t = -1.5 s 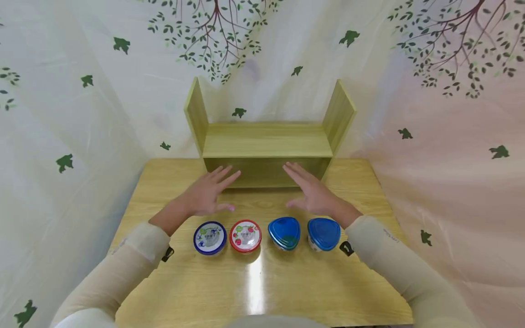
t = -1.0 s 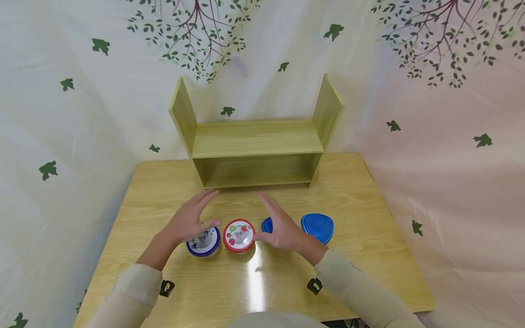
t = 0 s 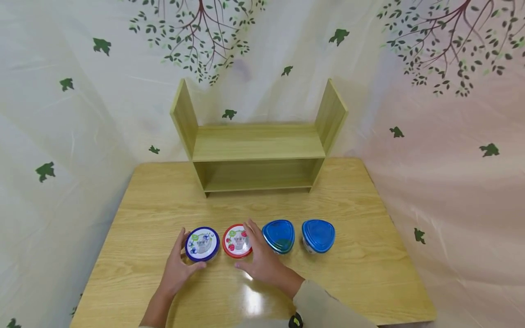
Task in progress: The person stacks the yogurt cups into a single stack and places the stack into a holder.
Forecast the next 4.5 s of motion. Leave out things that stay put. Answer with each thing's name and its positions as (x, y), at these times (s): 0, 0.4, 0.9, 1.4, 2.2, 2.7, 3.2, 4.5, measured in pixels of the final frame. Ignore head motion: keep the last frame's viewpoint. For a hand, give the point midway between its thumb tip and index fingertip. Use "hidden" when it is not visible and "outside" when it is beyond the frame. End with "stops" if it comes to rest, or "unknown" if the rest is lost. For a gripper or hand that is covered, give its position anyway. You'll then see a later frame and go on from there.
round yogurt cup with dark blue rim: (202, 246) (202, 245) (201, 245) (202, 244) (199, 246) (198, 254) (196, 256) (205, 251)
round yogurt cup with red rim: (237, 241) (237, 242) (237, 242) (235, 245) (223, 229) (202, 232) (197, 234) (198, 237)
right hand: (239, 242) (239, 242) (241, 238) (240, 239) (227, 226) (206, 227) (201, 230) (275, 226)

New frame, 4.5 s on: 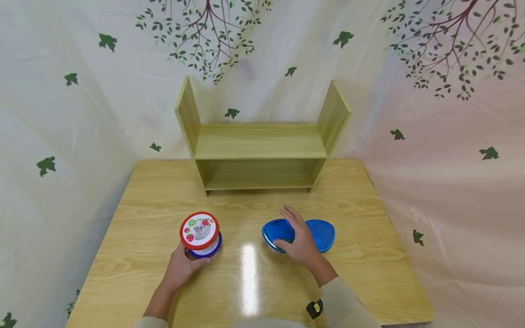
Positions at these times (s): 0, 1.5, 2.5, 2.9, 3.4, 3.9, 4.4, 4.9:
yogurt cup with blue-green triangular lid: (278, 234) (277, 233) (273, 235) (264, 220) (250, 212) (224, 205) (194, 211) (193, 217)
right hand: (276, 225) (278, 229) (273, 229) (265, 218) (250, 209) (222, 203) (192, 211) (192, 216)

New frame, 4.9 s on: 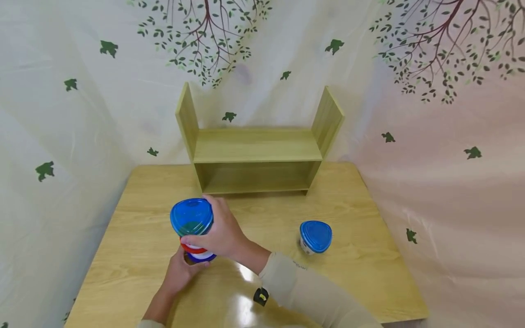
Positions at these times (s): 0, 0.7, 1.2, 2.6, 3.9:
yogurt cup with blue triangular lid: (315, 237) (315, 237) (315, 237) (315, 234) (304, 228)
right hand: (193, 216) (237, 211) (303, 208) (318, 230) (306, 224)

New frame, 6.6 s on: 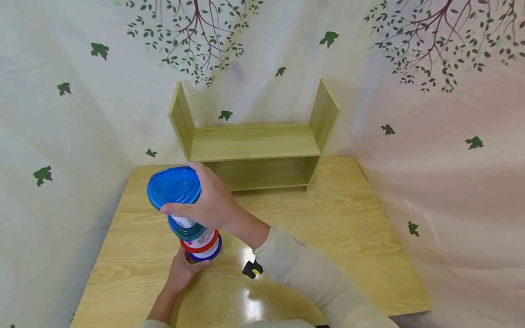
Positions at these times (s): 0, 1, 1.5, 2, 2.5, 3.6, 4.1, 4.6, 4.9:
round yogurt cup with dark blue rim: (205, 254) (209, 249) (216, 236) (222, 223) (225, 213) (227, 170) (241, 148) (253, 138) (252, 132)
round yogurt cup with red rim: (201, 243) (204, 237) (211, 220) (218, 205) (223, 193) (226, 149) (241, 124) (255, 113) (253, 107)
yogurt cup with blue-green triangular lid: (189, 231) (193, 223) (206, 201) (214, 185) (219, 172) (223, 111) (241, 81) (255, 72) (253, 66)
yogurt cup with blue triangular lid: (175, 193) (179, 185) (197, 169) (206, 148) (213, 130) (225, 49) (246, 11) (263, 9) (258, 6)
left hand: (205, 246) (210, 239) (217, 226) (223, 214) (226, 205) (226, 156) (242, 134) (254, 124) (252, 118)
right hand: (175, 184) (185, 173) (249, 145) (324, 141) (313, 144) stops

